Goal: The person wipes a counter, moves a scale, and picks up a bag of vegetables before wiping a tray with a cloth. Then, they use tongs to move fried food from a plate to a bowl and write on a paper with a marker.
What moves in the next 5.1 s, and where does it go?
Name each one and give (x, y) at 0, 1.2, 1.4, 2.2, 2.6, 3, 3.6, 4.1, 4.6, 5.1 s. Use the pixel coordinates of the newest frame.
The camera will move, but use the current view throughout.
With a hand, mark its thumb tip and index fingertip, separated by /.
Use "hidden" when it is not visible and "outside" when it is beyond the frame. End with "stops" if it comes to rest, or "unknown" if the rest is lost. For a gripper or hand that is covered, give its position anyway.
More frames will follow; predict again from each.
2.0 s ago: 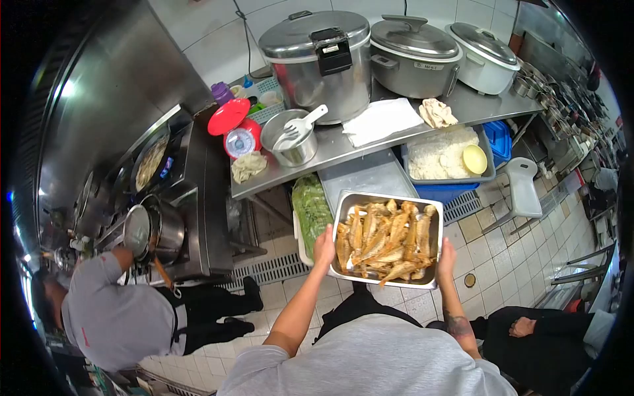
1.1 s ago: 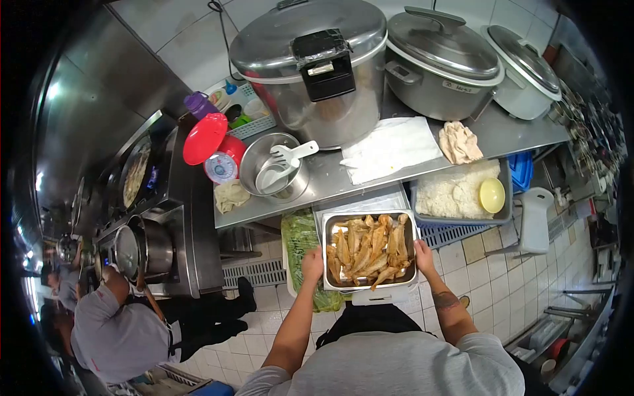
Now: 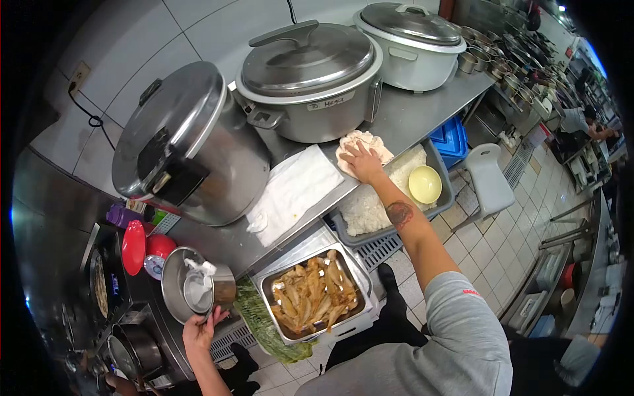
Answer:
steel pot with white rice paddles: (197, 285) (298, 262) (321, 249) (418, 109) (407, 104) (408, 112) stops
crumpled peach cloth: (363, 152) (431, 106) (431, 106) (446, 92) (444, 95) hidden hidden hidden hidden hidden
folded white towel: (294, 193) (314, 179) (368, 150) (383, 141) stops
pale yellow-green rag: (177, 287) (177, 287) (177, 287) (177, 287) (177, 287) (177, 287) (174, 284) (223, 244) (317, 154) (329, 158)
left hand: (204, 316)/(214, 307) (319, 298)/(320, 292) (337, 283)/(339, 278) (425, 130)/(426, 132) (414, 117)/(416, 116) (338, 212)/(334, 205) (237, 385)/(234, 381) (238, 383)/(237, 379) (180, 324)/(174, 322) (153, 271)/(143, 258)
right hand: (350, 163)/(343, 152) (348, 149)/(354, 147) (395, 123)/(401, 119) (456, 109)/(455, 101) (465, 175)/(461, 168) (400, 208)/(393, 200) (173, 309)/(163, 307) (217, 261)/(215, 253) (311, 161)/(309, 148) (176, 277)/(169, 252)

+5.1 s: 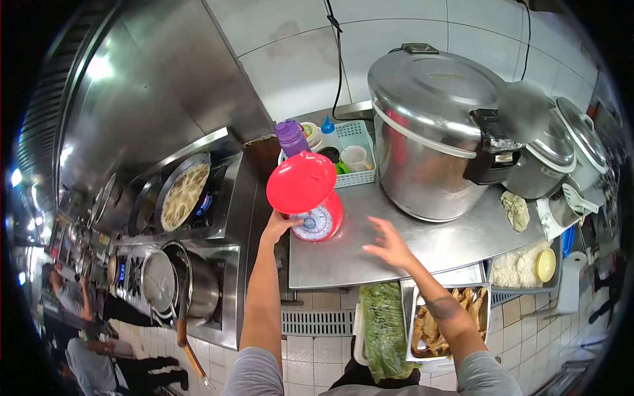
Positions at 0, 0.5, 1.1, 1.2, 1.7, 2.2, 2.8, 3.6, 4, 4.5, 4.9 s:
red kitchen scale: (307, 199) (308, 204) (330, 321) (353, 356) outside hidden hidden hidden hidden hidden hidden
left hand: (303, 222)/(292, 200) (307, 232)/(301, 211) (321, 345)/(319, 318) (339, 363)/(341, 339) outside unknown
right hand: (366, 249)/(371, 217) (313, 227)/(342, 198) (339, 359)/(388, 324) (351, 390)/(407, 367) unknown

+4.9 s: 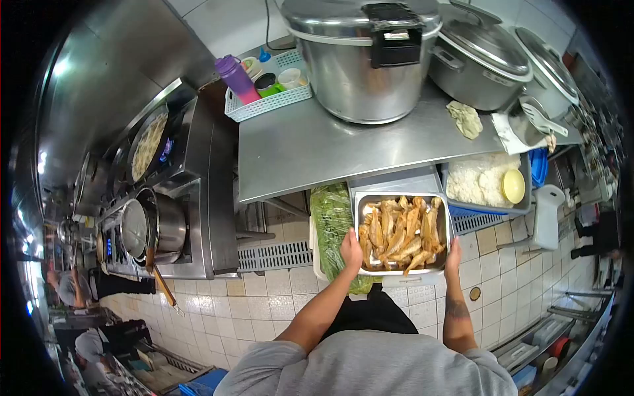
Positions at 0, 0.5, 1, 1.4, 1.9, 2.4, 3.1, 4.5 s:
steel pan of fried fish: (401, 233) (323, 194) (272, 138) stops
large flat metal tray: (394, 183) (394, 183) (394, 183) (403, 222) (426, 238) (451, 265) (388, 232) (386, 224)
bag of green vegetables: (334, 233) (334, 233) (334, 233) (334, 233) (345, 242) (328, 246) (282, 313) (277, 347)
left hand: (352, 231)/(357, 236) (244, 204)/(265, 209) (215, 151)/(230, 157) (213, 190)/(218, 188) (351, 276)/(338, 269) (310, 287)/(315, 280) (256, 337)/(263, 333) (252, 354)/(256, 351)
right hand: (456, 238)/(451, 239) (400, 195)/(393, 196) (333, 127)/(327, 136) (412, 267)/(411, 276) (457, 282)/(453, 282) (474, 321)/(468, 317) (411, 280)/(407, 279) (443, 193)/(447, 189)

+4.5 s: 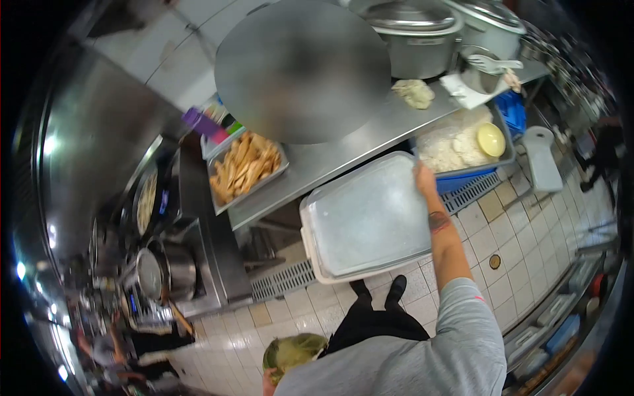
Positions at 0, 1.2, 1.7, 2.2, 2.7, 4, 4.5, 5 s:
bag of green vegetables: (292, 354) (295, 314) (326, 298) (327, 306) (298, 314) (390, 224) (414, 231) (540, 257)
left hand: (271, 365)/(275, 363) (279, 366)/(276, 348) (330, 351)/(332, 340) (309, 273)/(308, 269) (278, 296)/(291, 291) (366, 193)/(367, 194) (413, 204)/(412, 206) (546, 229)/(540, 230)
right hand: (413, 169)/(417, 164) (311, 301)/(305, 283) (335, 291)/(330, 286) (329, 301)/(325, 286) (298, 321)/(298, 290) (394, 245)/(393, 190) (416, 252)/(425, 208) (552, 257)/(561, 245)

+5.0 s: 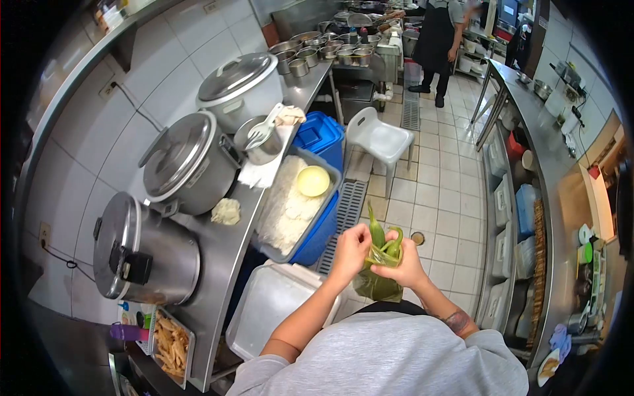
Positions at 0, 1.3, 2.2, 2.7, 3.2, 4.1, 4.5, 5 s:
pale yellow-green rag: (226, 211) (226, 211) (226, 211) (226, 211) (226, 211) (214, 222) outside outside
large flat metal tray: (277, 309) (277, 309) (277, 309) (277, 309) (276, 323) outside outside outside
bag of green vegetables: (380, 263) (338, 97) (320, 128) stops
left hand: (371, 234)/(366, 241) (330, 147)/(326, 147) (400, 215)/(402, 221) (473, 243)/(475, 246) (433, 287)/(438, 287) outside outside outside
right hand: (374, 268)/(380, 246) (366, 83)/(362, 84) (372, 154)/(371, 155) (348, 243)/(347, 243) (301, 292)/(302, 287) (214, 232)/(211, 221) (259, 392)/(261, 395) outside

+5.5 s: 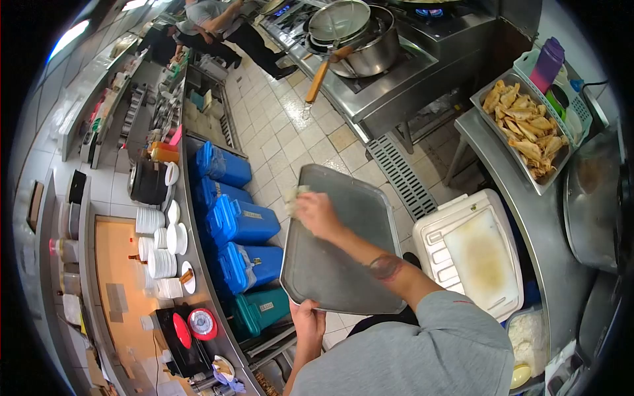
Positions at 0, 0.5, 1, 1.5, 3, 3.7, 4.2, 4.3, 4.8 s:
pale yellow-green rag: (298, 201) (370, 198) (335, 247) (365, 219) (567, 277) (567, 277) hidden hidden hidden
large flat metal tray: (342, 241) (327, 231) (329, 240) (329, 240) (453, 265) (452, 284) (452, 284) (452, 284) hidden
left hand: (317, 303)/(302, 280) (315, 314)/(297, 289) (312, 315)/(299, 293) (319, 323)/(304, 301) (403, 316)/(409, 299) (365, 345)/(361, 333) (326, 382)/(326, 375) (317, 387)/(316, 380) (240, 368)/(240, 363)
right hand: (305, 207)/(304, 201) (370, 193)/(373, 193) (350, 255)/(336, 247) (373, 221)/(371, 220) (504, 303)/(516, 293) (513, 294)/(531, 285) (314, 325)/(304, 314) (288, 331)/(278, 323) (206, 317)/(209, 313)

